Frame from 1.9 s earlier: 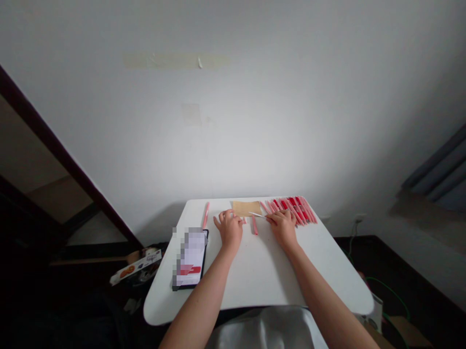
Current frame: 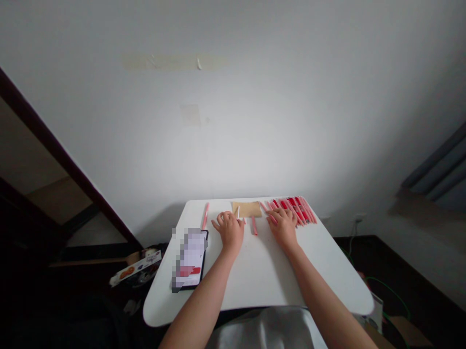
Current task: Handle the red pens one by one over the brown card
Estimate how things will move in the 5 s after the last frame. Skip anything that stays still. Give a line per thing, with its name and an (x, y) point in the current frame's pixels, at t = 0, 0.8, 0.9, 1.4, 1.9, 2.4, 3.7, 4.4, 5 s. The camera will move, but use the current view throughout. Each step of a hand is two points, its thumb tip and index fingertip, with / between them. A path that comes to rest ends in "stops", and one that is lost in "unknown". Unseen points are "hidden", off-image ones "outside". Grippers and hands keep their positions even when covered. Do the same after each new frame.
thin clear pen refill: hidden hidden hidden (253, 226) (253, 226) hidden hidden hidden (255, 217)
left hand: (237, 221)/(235, 218) (241, 222)/(238, 221) (241, 222)/(239, 220) (230, 216)/(228, 211) (230, 217)/(230, 214) (230, 217)/(230, 216) (231, 217)/(230, 214) (238, 218)/(236, 214) (246, 224)/(246, 224)
right hand: (270, 217)/(267, 212) (270, 218)/(266, 215) (270, 218)/(266, 215) (268, 220)/(264, 218) (266, 222)/(263, 223) (262, 221)/(259, 218) (252, 220)/(249, 221) (262, 213)/(256, 210) (262, 216)/(260, 216)

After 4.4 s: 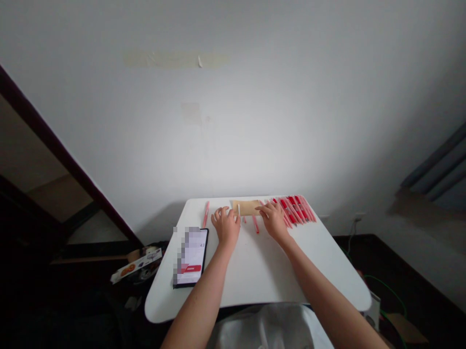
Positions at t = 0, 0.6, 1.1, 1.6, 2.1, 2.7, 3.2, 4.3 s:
left hand: (237, 216)/(236, 213) (246, 222)/(245, 222) (245, 221)/(245, 221) (247, 219)/(246, 219) (249, 218)/(249, 218) stops

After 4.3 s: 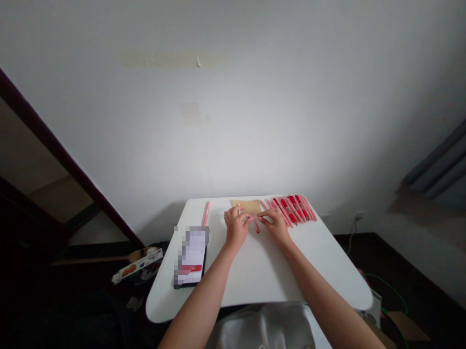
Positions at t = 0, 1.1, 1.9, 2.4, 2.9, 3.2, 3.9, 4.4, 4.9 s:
translucent red pen barrel: (257, 226) (257, 226) (257, 226) (257, 226) (257, 226) (258, 227) (256, 227) (257, 223) (257, 214)

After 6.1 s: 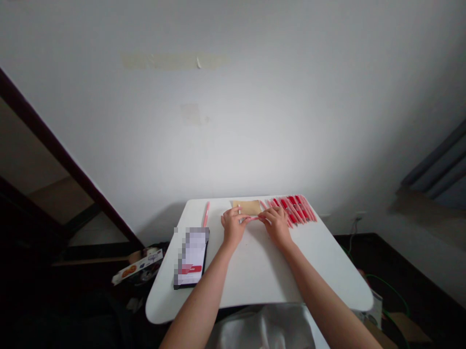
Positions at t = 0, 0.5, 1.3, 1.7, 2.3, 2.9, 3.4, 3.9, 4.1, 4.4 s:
translucent red pen barrel: (253, 218) (255, 216) (262, 213) (258, 220) stops

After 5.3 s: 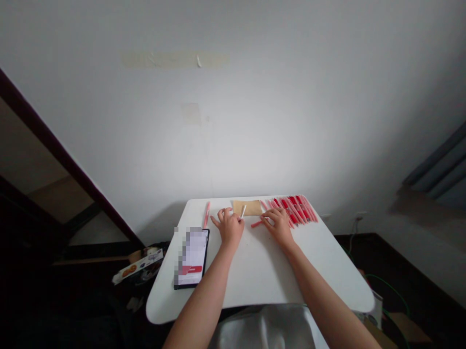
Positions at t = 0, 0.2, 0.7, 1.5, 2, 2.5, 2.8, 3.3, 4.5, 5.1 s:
white pen refill: (243, 212) (243, 210) (236, 211) (237, 211) (236, 211) (236, 211) (240, 212) (248, 212) (250, 216) (255, 214)
left hand: (241, 221)/(240, 222) (240, 219)/(241, 220) (242, 220)/(240, 219) (239, 218)/(238, 214) (239, 218)/(238, 214) (238, 218)/(237, 214) (239, 218)/(239, 216) (243, 217)/(243, 216) (253, 220)/(253, 218) (245, 215)/(245, 214)

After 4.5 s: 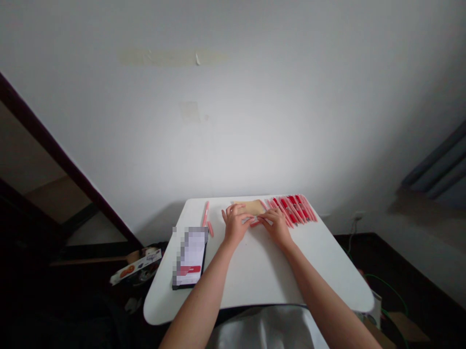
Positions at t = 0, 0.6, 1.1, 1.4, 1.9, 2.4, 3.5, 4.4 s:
left hand: (253, 220)/(253, 218) (244, 214)/(245, 213) (242, 215)/(243, 213) (241, 214)/(242, 213) (244, 215)/(244, 213) (247, 217)/(247, 214) (245, 215)/(246, 213) (239, 213)/(240, 211)
right hand: (260, 217)/(256, 217) (267, 213)/(264, 212) (270, 211)/(267, 211) (271, 210)/(267, 210) (269, 211)/(266, 211) (269, 211)/(265, 212) (268, 212)/(265, 207) (260, 220)/(257, 220)

